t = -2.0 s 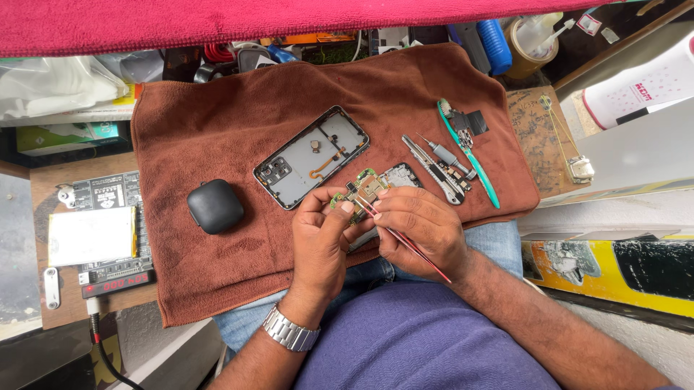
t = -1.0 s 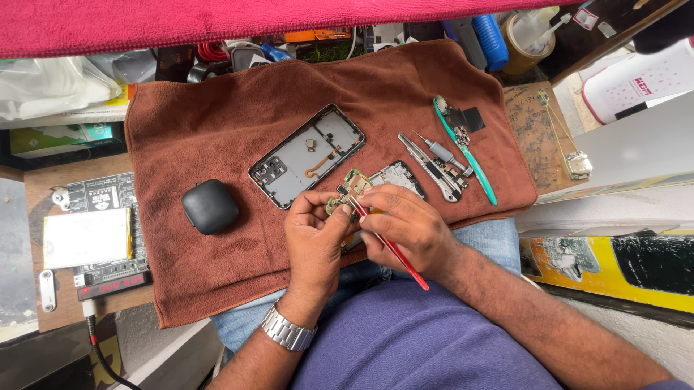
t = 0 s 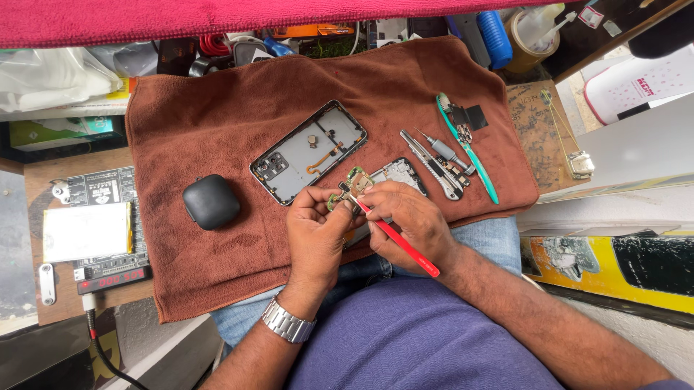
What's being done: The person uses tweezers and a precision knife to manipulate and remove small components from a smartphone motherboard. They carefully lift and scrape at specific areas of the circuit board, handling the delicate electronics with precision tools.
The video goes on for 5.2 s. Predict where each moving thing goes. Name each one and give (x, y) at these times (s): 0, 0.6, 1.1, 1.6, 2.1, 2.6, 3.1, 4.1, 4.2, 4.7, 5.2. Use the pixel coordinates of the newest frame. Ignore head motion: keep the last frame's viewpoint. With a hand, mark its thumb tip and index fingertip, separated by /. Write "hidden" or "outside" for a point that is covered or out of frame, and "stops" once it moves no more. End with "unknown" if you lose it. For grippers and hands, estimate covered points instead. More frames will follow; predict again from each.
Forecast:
green smartphone motherboard: (351, 191) (354, 190) (354, 190) (354, 190) (355, 192) (356, 195) (368, 198) (379, 213) (379, 211) (373, 199) (368, 209)
red tweezers: (396, 237) (389, 239) (396, 238) (396, 236) (396, 237) (409, 227) stops
left hand: (347, 201)/(341, 197) (346, 200)/(340, 196) (347, 201)/(341, 194) (347, 201)/(341, 195) (346, 201)/(342, 193) (345, 201)/(341, 194) (369, 215)/(365, 201) (381, 222)/(381, 219) (376, 219)/(378, 218) (368, 211)/(370, 204) (364, 210)/(366, 203)
right hand: (372, 226)/(371, 217) (368, 221)/(371, 214) (370, 224)/(375, 216) (370, 225)/(376, 216) (370, 225)/(373, 219) (386, 207)/(389, 202) (376, 207)/(379, 197) (384, 215)/(391, 211) (384, 212)/(391, 210) (377, 206)/(381, 201) (379, 210)/(386, 205)

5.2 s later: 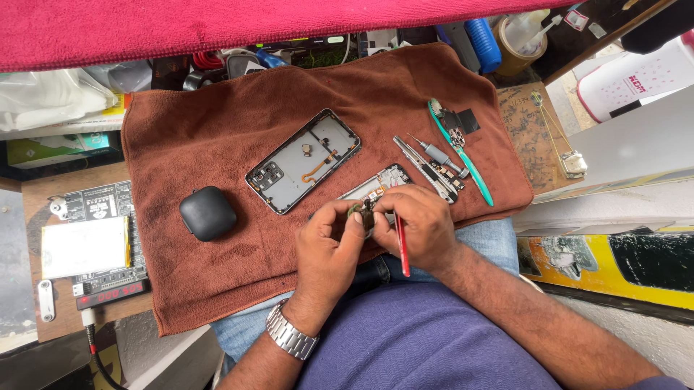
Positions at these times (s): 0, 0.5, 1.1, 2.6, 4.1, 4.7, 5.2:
green smartphone motherboard: (363, 213) (366, 209) (360, 205) (334, 203) (362, 215) stops
red tweezers: (401, 233) (401, 230) (399, 231) (339, 97) (407, 244) (407, 243) (402, 245)
left hand: (359, 215)/(361, 208) (369, 219)/(369, 202) (356, 211)/(357, 198) (341, 202)/(337, 192) (369, 224)/(368, 203) stops
right hand: (374, 214)/(380, 209) (374, 212)/(382, 208) (368, 213)/(374, 201) (335, 82)/(321, 52) (377, 220)/(382, 213) stops

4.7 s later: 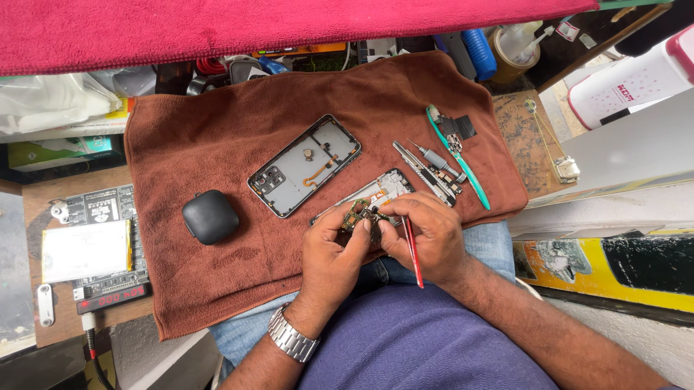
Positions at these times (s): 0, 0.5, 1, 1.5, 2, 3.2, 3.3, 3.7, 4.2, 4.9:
green smartphone motherboard: (364, 218) (364, 219) (369, 219) (373, 219) (363, 213) (346, 209) (346, 212) (352, 216) (340, 216) (354, 229)
red tweezers: (412, 245) (410, 244) (412, 243) (414, 239) (403, 223) (345, 163) (354, 158) (390, 187) (432, 180) (429, 147)
tiny black camera module: hidden hidden hidden hidden (379, 197) (339, 144) stops
left hand: (367, 222)/(366, 203) (371, 225)/(371, 203) (375, 228)/(375, 206) (378, 234)/(377, 208) (362, 220)/(364, 198) (320, 203)/(339, 192) (322, 204)/(339, 193) (353, 221)/(350, 193) (354, 223)/(351, 211) (351, 218)/(360, 211)
right hand: (380, 226)/(385, 210) (379, 222)/(385, 213) (379, 223)/(386, 213) (382, 223)/(385, 216) (386, 202)/(388, 195) (334, 152)/(339, 142) (342, 144)/(343, 138) (406, 195)/(409, 176) (436, 203)/(437, 182) (429, 180)/(438, 170)

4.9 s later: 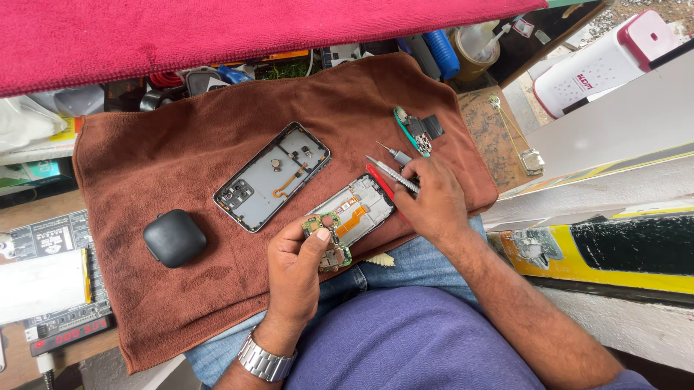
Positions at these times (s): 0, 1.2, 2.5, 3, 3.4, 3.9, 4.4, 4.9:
green smartphone motherboard: (327, 242) (348, 231) (430, 222) stops
silver utility knife: (401, 180) (551, 250) (588, 266) (588, 266) (582, 264) (580, 269) (577, 269) (591, 271)
left hand: (323, 231)/(332, 222) (335, 216)/(354, 203) (432, 234)/(441, 186) (433, 234)/(439, 188) (432, 231)/(438, 185) (431, 229)/(438, 194) (429, 228)/(438, 197) (435, 232)/(442, 196)
right hand: (400, 185)/(408, 174) (522, 256)/(493, 229) (520, 263)/(529, 243) (512, 259)/(525, 239) (509, 257)/(520, 237) (508, 260)/(524, 241) (504, 259)/(519, 239) (511, 258)/(527, 236)

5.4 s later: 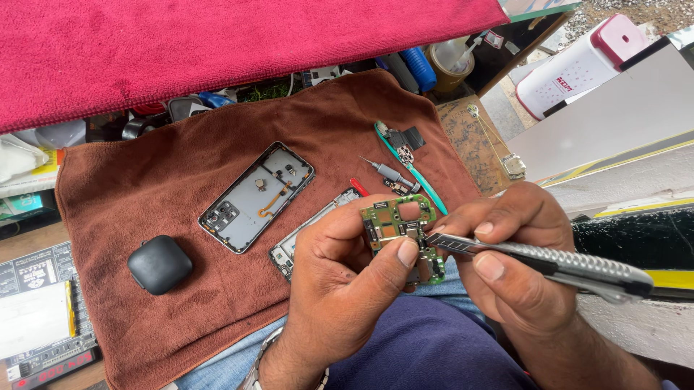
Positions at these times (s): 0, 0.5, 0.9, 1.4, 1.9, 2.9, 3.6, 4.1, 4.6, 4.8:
green smartphone motherboard: (402, 239) (406, 240) (406, 240) (405, 240) (407, 241) (407, 231) (406, 227) (385, 219) stops
silver utility knife: (540, 263) (537, 265) (541, 275) (541, 275) (531, 250) (505, 214) (496, 206) (507, 195) (516, 195) (521, 201)
left hand: (407, 249)/(413, 213) (409, 255)/(416, 215) (409, 254)/(416, 214) (410, 253)/(416, 214) (410, 251)/(418, 215) (414, 240)/(425, 209) (412, 234)/(422, 207) (389, 221)/(400, 194) (379, 212)/(392, 188) (382, 210)/(385, 174)
right hand: (487, 259)/(490, 239) (497, 265)/(501, 248) (488, 266)/(499, 245) (485, 264)/(495, 246) (488, 256)/(489, 235) (476, 230)/(472, 219) (471, 219)/(465, 214) (485, 194)/(473, 192) (491, 184)/(478, 175) (490, 190)/(481, 179)

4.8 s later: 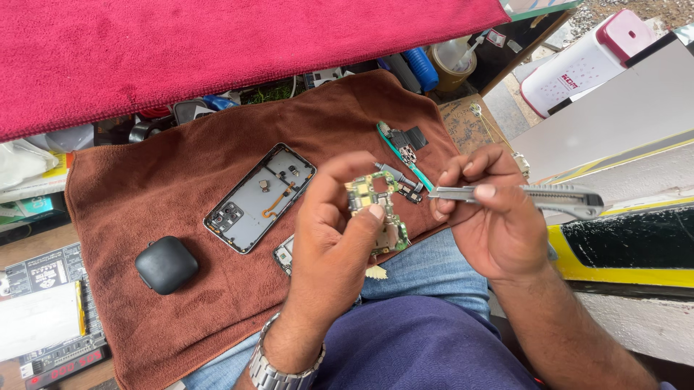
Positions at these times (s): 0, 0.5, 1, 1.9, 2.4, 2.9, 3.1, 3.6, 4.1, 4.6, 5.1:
green smartphone motherboard: (376, 214) (391, 205) (392, 207) (391, 202) (393, 203) (388, 207) stops
silver utility knife: (516, 198) (511, 224) (499, 254) (490, 173) (507, 166) (534, 223) (515, 231) (494, 247) (490, 247) (489, 243) (491, 231)
left hand: (377, 208)/(380, 173) (412, 222)/(410, 216) (414, 223)/(412, 216) (404, 219)/(383, 161) (399, 219)/(375, 164) (386, 218)/(394, 195) (386, 220)/(396, 195) (381, 219)/(391, 195) (380, 219)/(392, 195) stops
right hand: (485, 188)/(477, 177) (463, 221)/(471, 205) (427, 223)/(424, 209) (475, 169)/(474, 166) (483, 160)/(483, 180) (519, 217)/(481, 211) (499, 223)/(458, 211) (446, 240)/(440, 212) (444, 240)/(437, 214) (444, 235)/(434, 214) (449, 227)/(437, 210)

